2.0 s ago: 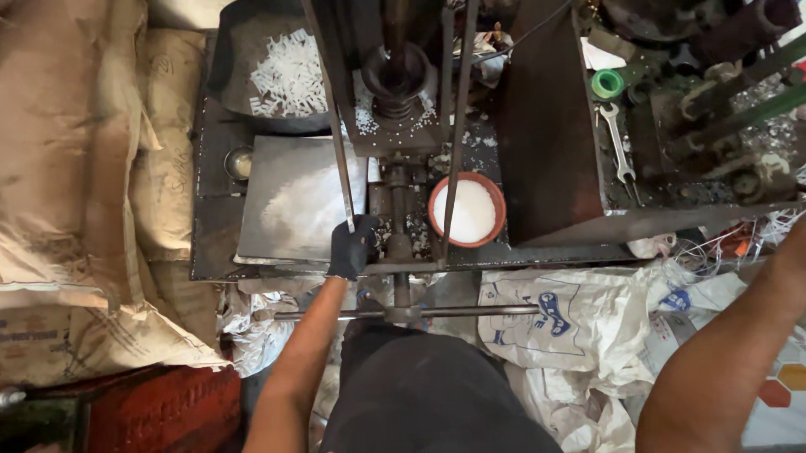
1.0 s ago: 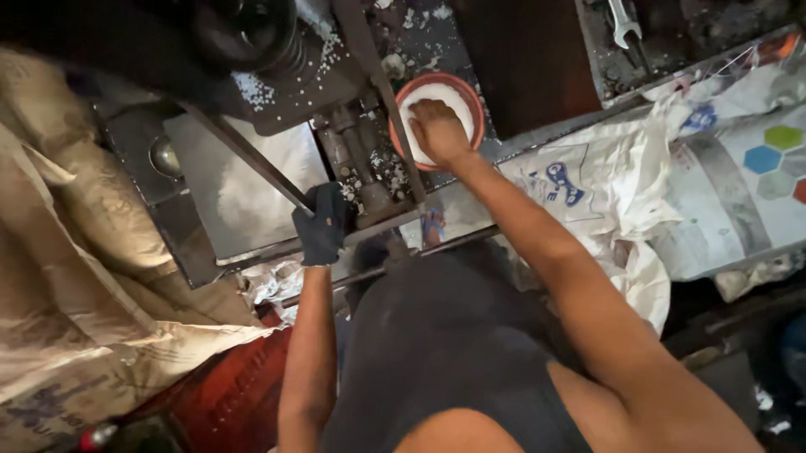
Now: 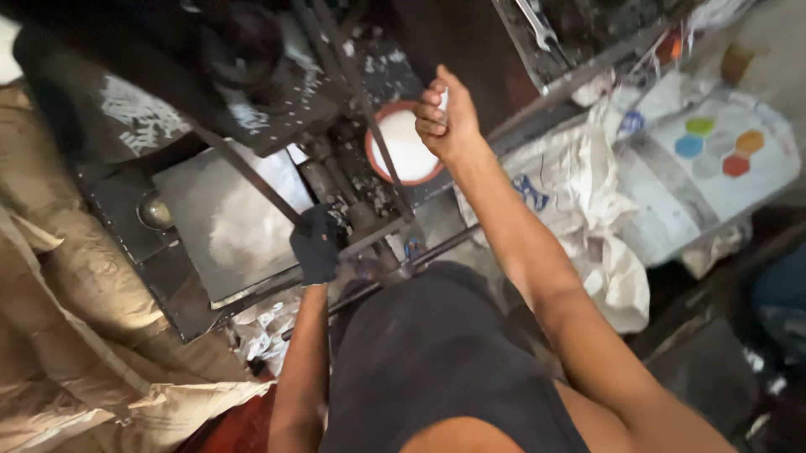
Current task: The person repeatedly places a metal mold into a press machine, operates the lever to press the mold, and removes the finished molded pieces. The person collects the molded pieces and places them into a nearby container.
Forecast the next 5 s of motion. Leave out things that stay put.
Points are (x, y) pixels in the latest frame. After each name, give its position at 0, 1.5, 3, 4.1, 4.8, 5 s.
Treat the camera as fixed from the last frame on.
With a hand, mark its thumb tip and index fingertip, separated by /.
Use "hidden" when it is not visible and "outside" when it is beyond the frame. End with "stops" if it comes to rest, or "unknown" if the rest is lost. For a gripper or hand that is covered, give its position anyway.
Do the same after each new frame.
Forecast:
steel T-bar screw handle: (405, 271) (405, 271) (405, 271) (406, 266) (396, 276) (382, 271)
left hand: (320, 210)/(329, 207) (330, 205)/(338, 213) (343, 211)/(321, 208) (339, 300)/(334, 302) (226, 257)/(235, 254) (233, 255)/(242, 253)
right hand: (443, 66)/(446, 89) (415, 89)/(408, 95) outside (543, 164)/(530, 189) (280, 319)/(299, 314) (270, 302)/(279, 306)

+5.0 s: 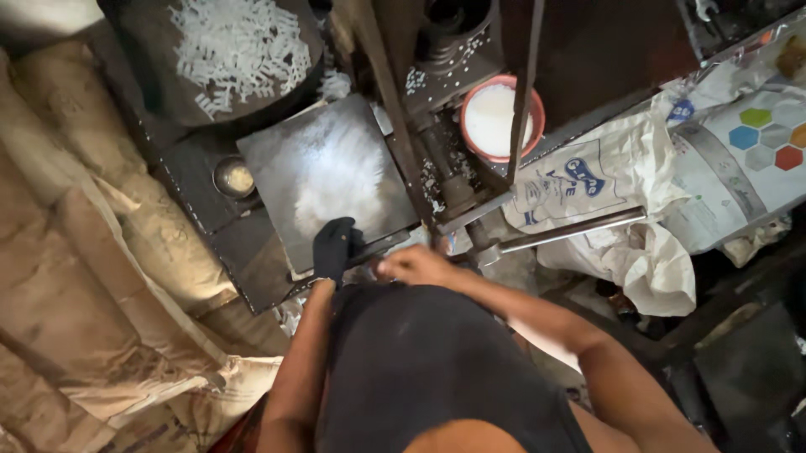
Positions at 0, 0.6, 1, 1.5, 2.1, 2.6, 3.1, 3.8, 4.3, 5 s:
metal mold block with pins: hidden hidden (375, 108) (318, 188) (320, 185) (320, 185) (320, 185) (320, 185) (334, 203) (347, 195)
flat metal mold plate: hidden hidden hidden (334, 192) (339, 194) (334, 212) (369, 187) hidden hidden hidden
left hand: (347, 223)/(353, 222) (401, 129)/(384, 113) (375, 121)/(360, 104) (327, 212)/(294, 200) (327, 265)/(321, 253) (339, 227)/(320, 218) (373, 197)/(366, 193) (396, 117)/(387, 107) (361, 227)/(323, 174) (348, 194)/(346, 148)
right hand: (390, 270)/(395, 274) (458, 92)/(449, 98) (444, 102)/(438, 105) (397, 225)/(392, 216) (344, 201)/(352, 163) (358, 219)/(346, 178) (417, 211)/(406, 196) (478, 158)/(477, 149) (474, 160)/(474, 152) (469, 161)/(473, 160)

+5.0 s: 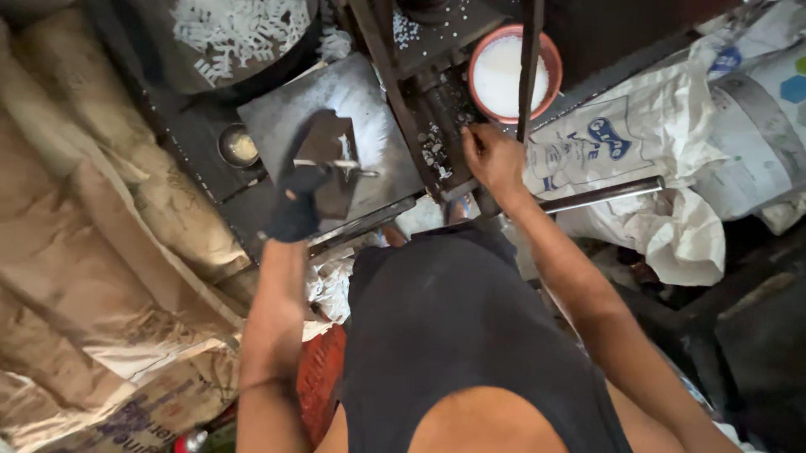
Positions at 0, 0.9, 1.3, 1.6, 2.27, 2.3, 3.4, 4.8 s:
metal mold block with pins: (327, 170) (367, 153) (320, 169) (323, 159) (319, 162) (319, 162) (304, 171) (312, 163)
left hand: (325, 170)/(327, 120) (378, 174)/(359, 130) (301, 171)/(283, 135) (287, 140)/(285, 133) (282, 146)/(285, 140) (279, 148)/(282, 141) (309, 195)/(286, 199) (374, 162)/(360, 152)
right hand: (464, 132)/(468, 131) (470, 136)/(474, 135) (375, 193)/(376, 194) (325, 164)/(334, 174) (369, 177)/(367, 184) (373, 177)/(371, 184) (307, 180)/(288, 162) (448, 156)/(449, 154)

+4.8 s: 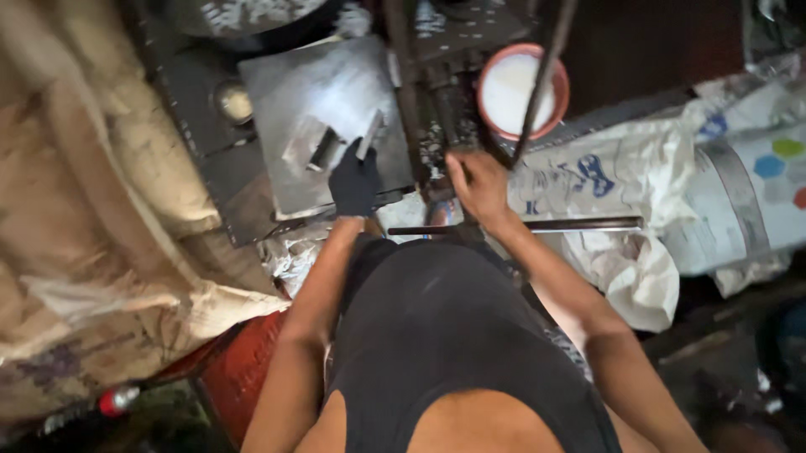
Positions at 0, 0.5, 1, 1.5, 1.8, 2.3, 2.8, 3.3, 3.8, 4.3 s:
steel T-bar screw handle: (476, 230) (476, 230) (476, 230) (476, 230) (476, 230) (476, 230) (476, 230) (462, 239) (475, 231) (477, 228)
metal mold block with pins: (309, 142) (309, 142) (320, 128) (380, 69) (395, 48) (417, 43) (402, 67) (390, 88) hidden hidden
flat metal mold plate: (370, 135) (341, 143) (323, 136) (382, 82) (392, 62) hidden hidden hidden hidden hidden
left hand: (371, 151)/(358, 138) (269, 158)/(260, 144) (324, 155)/(291, 130) (380, 103)/(360, 64) (395, 73)/(367, 46) (416, 63)/(404, 46) (314, 103)/(325, 109) (328, 187)/(336, 191) (388, 239)/(395, 233) (397, 248)/(403, 236)
right hand: (448, 158)/(449, 157) (326, 160)/(351, 118) (365, 165)/(362, 159) (469, 129)/(475, 127) (466, 127)/(473, 128) (466, 130)/(472, 137) (481, 164)/(483, 166) (480, 195)/(487, 189) (584, 215)/(560, 206) (657, 172)/(620, 180)

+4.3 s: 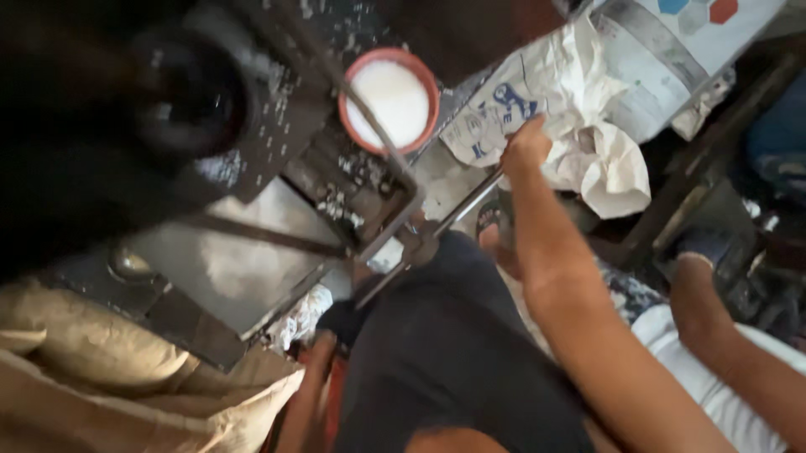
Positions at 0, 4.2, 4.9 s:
left hand: (358, 307)/(359, 290) (343, 253)/(323, 253) (358, 316)/(347, 318)

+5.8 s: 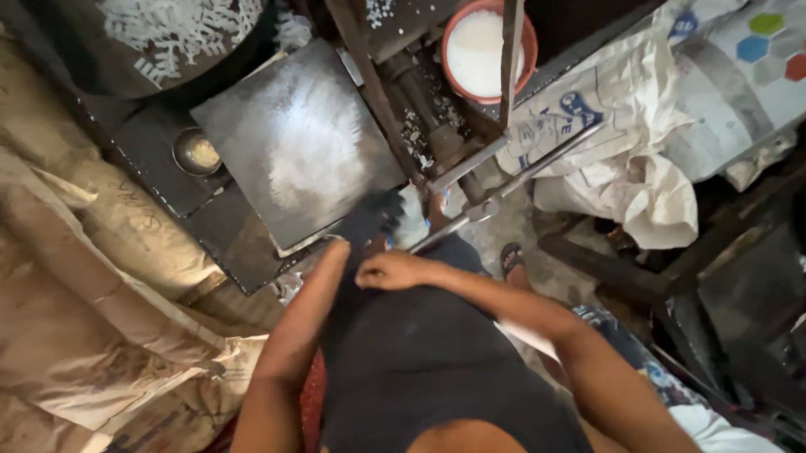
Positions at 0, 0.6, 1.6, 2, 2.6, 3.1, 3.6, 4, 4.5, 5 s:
metal mold block with pins: hidden hidden (327, 85) (287, 158) (282, 155) (282, 155) (282, 155) (282, 155) (309, 172) (318, 165)
flat metal mold plate: hidden hidden hidden (302, 160) (305, 165) (314, 149) hidden hidden hidden hidden
left hand: (390, 210)/(398, 205) (360, 172)/(364, 172) (343, 103)/(309, 85) (294, 187)/(260, 178) (294, 226)/(283, 207) (336, 176)/(318, 161) (351, 90)/(339, 68) (318, 93)/(315, 87) (327, 187)/(289, 148) (335, 158)/(320, 126)
right hand: (365, 281)/(364, 278) (433, 116)/(430, 133) (433, 51)/(429, 45) (363, 190)/(358, 176) (302, 193)/(307, 128) (319, 198)/(288, 184) (434, 129)/(435, 121) (437, 125)/(438, 119) (435, 117)/(443, 120) (440, 118)/(454, 132)

